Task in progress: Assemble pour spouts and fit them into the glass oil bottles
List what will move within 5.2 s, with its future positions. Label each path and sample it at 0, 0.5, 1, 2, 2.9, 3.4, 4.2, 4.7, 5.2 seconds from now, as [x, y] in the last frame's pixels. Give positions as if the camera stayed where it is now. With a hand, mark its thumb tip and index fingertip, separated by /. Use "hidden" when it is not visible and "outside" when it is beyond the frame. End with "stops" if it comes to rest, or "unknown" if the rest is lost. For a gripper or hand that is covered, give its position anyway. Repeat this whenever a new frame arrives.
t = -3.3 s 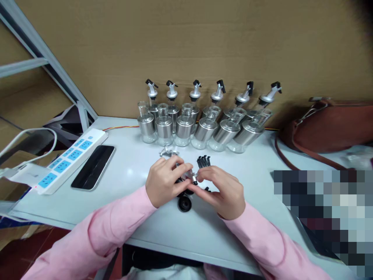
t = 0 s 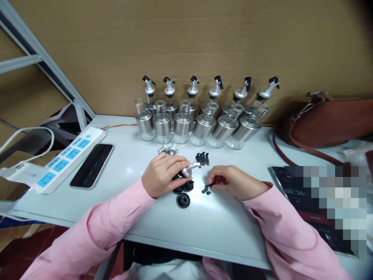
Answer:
silver pour spout: [189, 169] [187, 166] [195, 177] [185, 178] [156, 149] [157, 154] hidden hidden hidden
black spout stopper: [180, 174] [176, 174] [204, 177] [192, 180] [215, 161] [194, 164] [178, 175] hidden hidden
silver pour spout: hidden hidden hidden hidden hidden hidden hidden [175, 164] [188, 165]
left hand: [191, 178]/[190, 165] [192, 177]/[190, 160] [198, 186]/[192, 174] [183, 176]/[175, 176] [152, 144]/[149, 155] [158, 164]/[157, 149] [163, 160]/[163, 156] [192, 169]/[181, 169] [191, 180]/[184, 171]
right hand: [214, 186]/[209, 186] [210, 179]/[203, 173] [194, 188]/[201, 171] [190, 185]/[198, 191] [214, 170]/[216, 170] [203, 168]/[192, 166] [187, 173]/[180, 171] [189, 167]/[182, 157] [191, 176]/[192, 170]

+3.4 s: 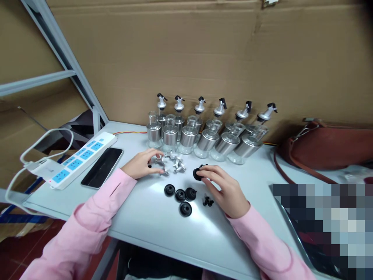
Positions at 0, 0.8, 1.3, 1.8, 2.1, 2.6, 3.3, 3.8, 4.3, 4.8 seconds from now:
black spout stopper: [198, 173] [183, 183] hidden hidden hidden hidden hidden hidden hidden hidden
silver pour spout: hidden hidden [181, 172] [193, 174] [195, 179] [191, 183] [181, 175] [184, 178] [187, 185] [190, 186]
black spout stopper: hidden hidden hidden [188, 184] [189, 187] [184, 191] hidden hidden hidden hidden
black spout lever: hidden hidden hidden [199, 166] [203, 172] [199, 178] [211, 168] stops
small black spout cap: hidden hidden hidden hidden hidden hidden [190, 167] [191, 177] [193, 184] [199, 181]
left hand: [164, 170]/[164, 156] [169, 168]/[169, 164] [197, 178]/[187, 177] [195, 189]/[190, 179] [191, 188]/[196, 183] [202, 194]/[191, 187] [186, 177]/[186, 173] [189, 179]/[191, 177] [194, 187]/[192, 187] [195, 190]/[196, 187]
right hand: [207, 178]/[196, 175] [191, 182]/[184, 180] [193, 176]/[188, 166] [195, 184]/[197, 179] [196, 182]/[197, 166] [197, 185]/[193, 173] [211, 167]/[211, 170] [200, 177]/[195, 175] [193, 186]/[191, 190] [194, 182]/[196, 192]

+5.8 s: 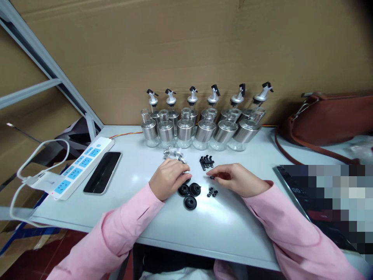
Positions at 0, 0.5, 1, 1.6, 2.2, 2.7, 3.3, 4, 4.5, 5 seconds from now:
silver pour spout: [185, 173] [184, 173] [186, 173] [194, 167] [197, 173] [195, 177] [197, 182] [198, 183] [194, 179] [157, 150]
black spout stopper: hidden hidden hidden [202, 167] [203, 177] [202, 178] [206, 182] [209, 184] [206, 181] [211, 169]
small black spout cap: [210, 177] [213, 187] [211, 189] [211, 189] hidden hidden hidden hidden hidden hidden
left hand: [191, 174]/[188, 174] [191, 175]/[188, 174] [192, 176]/[188, 175] [188, 172]/[189, 170] [190, 178]/[193, 179] [203, 189]/[197, 167] [200, 188]/[186, 182] [196, 188]/[187, 180] [188, 171]/[177, 181] [150, 144]/[151, 160]
right hand: [215, 180]/[207, 179] [212, 185]/[217, 192] [210, 199]/[208, 191] [207, 173]/[202, 168] [204, 169]/[201, 170] [200, 177]/[208, 177] [201, 176]/[205, 179] [204, 176]/[208, 181] [202, 183]/[212, 187] [212, 174]/[213, 178]

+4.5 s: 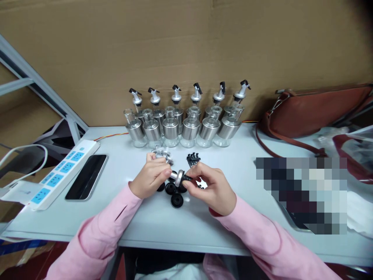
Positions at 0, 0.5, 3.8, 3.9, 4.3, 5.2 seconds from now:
silver pour spout: [177, 177] [142, 151] hidden hidden hidden hidden
black spout stopper: [187, 179] [192, 167] [176, 180] stops
glass oil bottle with steel sleeve: [230, 113] [230, 113] [233, 155] [229, 156] [219, 171] [231, 178]
silver pour spout with black stopper: [240, 93] [240, 93] [257, 125] [240, 129] [203, 166] [197, 174]
black spout lever: [246, 83] [246, 83] [265, 113] [244, 118] [195, 162] [187, 171]
left hand: [170, 170]/[162, 181] [134, 145]/[136, 162] unknown
right hand: [184, 181]/[194, 184] [195, 172]/[194, 175] [244, 136]/[257, 134] [233, 142]/[249, 134] [203, 172]/[206, 160] [195, 180]/[195, 166]

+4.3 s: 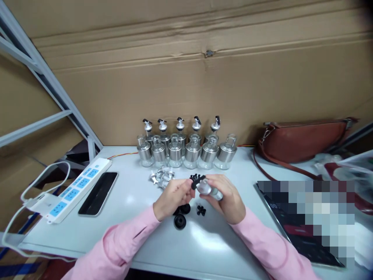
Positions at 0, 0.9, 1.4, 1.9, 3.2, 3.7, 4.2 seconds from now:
glass oil bottle with steel sleeve: [214, 192] [226, 199] [228, 170] [225, 147] [219, 142] stops
silver pour spout with black stopper: [203, 187] [197, 195] [173, 177] [176, 181] [176, 193] [174, 195] [177, 186]
black spout lever: [195, 183] [188, 192] [163, 177] [166, 181] [177, 182] [179, 186] [178, 177]
left hand: [191, 176]/[190, 195] [195, 191]/[189, 197] [168, 179]/[170, 178] [172, 182]/[173, 181] [182, 185]/[185, 199] [182, 181]/[182, 204] [190, 198]/[186, 198]
right hand: [203, 192]/[204, 182] [196, 200]/[197, 186] [224, 153]/[228, 150] [229, 141]/[231, 137] [187, 194]/[180, 188] [183, 203]/[182, 184] [188, 188]/[188, 186]

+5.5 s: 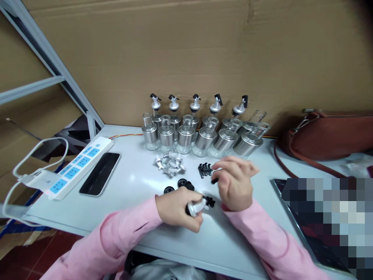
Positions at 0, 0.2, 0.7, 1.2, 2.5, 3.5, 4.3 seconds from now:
silver pour spout with black stopper: [195, 208] [179, 176] [168, 164] [167, 162] [167, 163] [172, 164] [177, 168]
black spout lever: [215, 180] [235, 158] [220, 168] [214, 168] [221, 171] [218, 172] [213, 167]
left hand: [199, 219]/[193, 214] [192, 184]/[187, 186] [179, 162]/[176, 168] [178, 161]/[175, 166] [179, 162]/[175, 167] [182, 165]/[173, 160] [186, 170]/[182, 162]
right hand: [222, 172]/[213, 180] [238, 154]/[227, 157] [220, 169]/[223, 173] [220, 171]/[214, 169] [219, 172]/[216, 170] [222, 170]/[217, 170] [218, 172]/[211, 163]

